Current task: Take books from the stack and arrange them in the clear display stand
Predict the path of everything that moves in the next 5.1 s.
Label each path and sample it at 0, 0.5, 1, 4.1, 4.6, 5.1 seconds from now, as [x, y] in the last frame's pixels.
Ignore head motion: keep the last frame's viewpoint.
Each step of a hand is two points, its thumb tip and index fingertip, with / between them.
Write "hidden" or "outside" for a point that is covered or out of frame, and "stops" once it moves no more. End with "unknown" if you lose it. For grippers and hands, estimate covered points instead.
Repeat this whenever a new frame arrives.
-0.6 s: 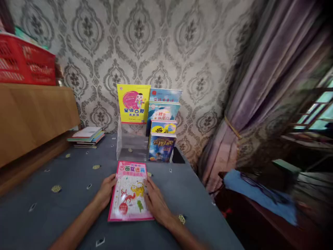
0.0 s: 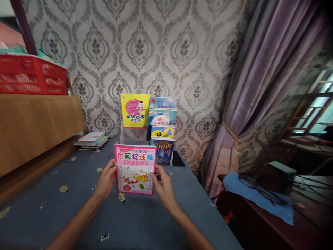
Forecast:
pink children's picture book: [135, 170] [135, 176] [135, 170] [134, 116] [133, 120] [134, 119]
left hand: [119, 166]/[119, 162] [118, 173]/[120, 168] [122, 170]/[123, 171] [122, 120]/[123, 117] stops
right hand: [151, 172]/[149, 168] [149, 179]/[148, 178] [148, 171]/[147, 170] [147, 118]/[146, 116] [146, 122]/[144, 121] [147, 121]/[145, 118]

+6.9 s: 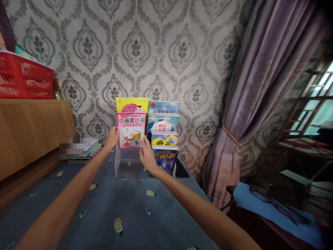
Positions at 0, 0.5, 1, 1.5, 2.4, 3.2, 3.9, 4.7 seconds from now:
right hand: [140, 149]/[138, 137] [140, 183]/[135, 172] [140, 190]/[136, 181] stops

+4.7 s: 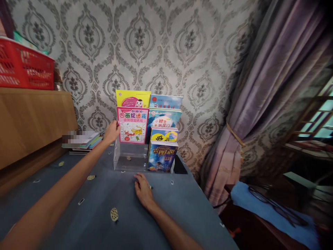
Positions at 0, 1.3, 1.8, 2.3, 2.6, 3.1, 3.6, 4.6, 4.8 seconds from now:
thin white booklet: [85, 138] [85, 138] [82, 138] [84, 137] [82, 139] [83, 155] [85, 176] [118, 189] [121, 190]
left hand: [119, 126]/[119, 126] [84, 150]/[83, 140] [83, 151]/[86, 146] [86, 147]/[88, 144] [85, 147]/[86, 149] [90, 163]/[90, 166] [90, 165]/[91, 161] [109, 182]/[105, 184] [109, 184]/[107, 184]
right hand: [137, 183]/[132, 176] [137, 182]/[134, 177] [137, 182]/[133, 178] [137, 183]/[133, 179] [137, 182]/[132, 179] [137, 182]/[132, 180] [136, 183]/[132, 180] [127, 191]/[123, 187] [127, 192]/[124, 188]

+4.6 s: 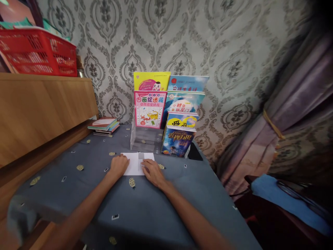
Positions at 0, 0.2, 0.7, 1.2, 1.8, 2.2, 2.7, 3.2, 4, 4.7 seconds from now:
left hand: [127, 159]/[124, 160] [128, 160]/[126, 160] [127, 160]/[130, 157] [128, 160]/[131, 158] [141, 166]/[145, 161] [131, 160]/[134, 157] [131, 160]/[134, 157] [142, 166]/[145, 162] [150, 179]/[158, 178] [142, 172]/[146, 167]
right hand: [143, 168]/[140, 164] [143, 169]/[140, 165] [139, 173]/[139, 171] [147, 170]/[146, 164] [153, 169]/[151, 163] [153, 170]/[152, 163] [153, 170]/[152, 166] [158, 163]/[155, 158] [158, 162]/[155, 159] [158, 165]/[154, 161]

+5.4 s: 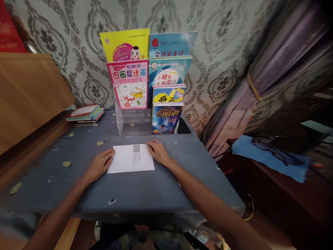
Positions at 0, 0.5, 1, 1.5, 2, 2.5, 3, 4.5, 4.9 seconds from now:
left hand: [112, 158]/[116, 152] [112, 174]/[119, 166] [126, 185]/[131, 174] [132, 175]/[140, 167] [124, 154]/[127, 153] [121, 155]/[119, 150] [122, 151]/[123, 146] [138, 147]/[147, 143] [139, 150]/[148, 146]
right hand: [149, 147]/[145, 144] [143, 151]/[143, 148] [144, 151]/[143, 149] [142, 152]/[142, 149] [158, 130]/[147, 137] [143, 149]/[141, 142] [144, 156]/[141, 150] [145, 151]/[142, 154] [148, 144]/[144, 141]

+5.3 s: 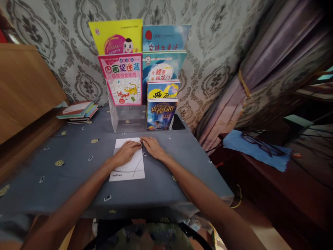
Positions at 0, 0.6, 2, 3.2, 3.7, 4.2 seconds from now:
thin white booklet: [127, 158] [127, 158] [127, 157] [123, 152] stops
left hand: [134, 150]/[144, 148] [131, 178]/[146, 178] [103, 187]/[116, 181] [123, 164]/[122, 150] [121, 148]/[118, 139] [114, 139]/[114, 135]
right hand: [142, 141]/[138, 138] [140, 146]/[138, 140] [132, 157]/[129, 150] [127, 153]/[126, 146] [130, 140]/[130, 134] [131, 147]/[131, 140]

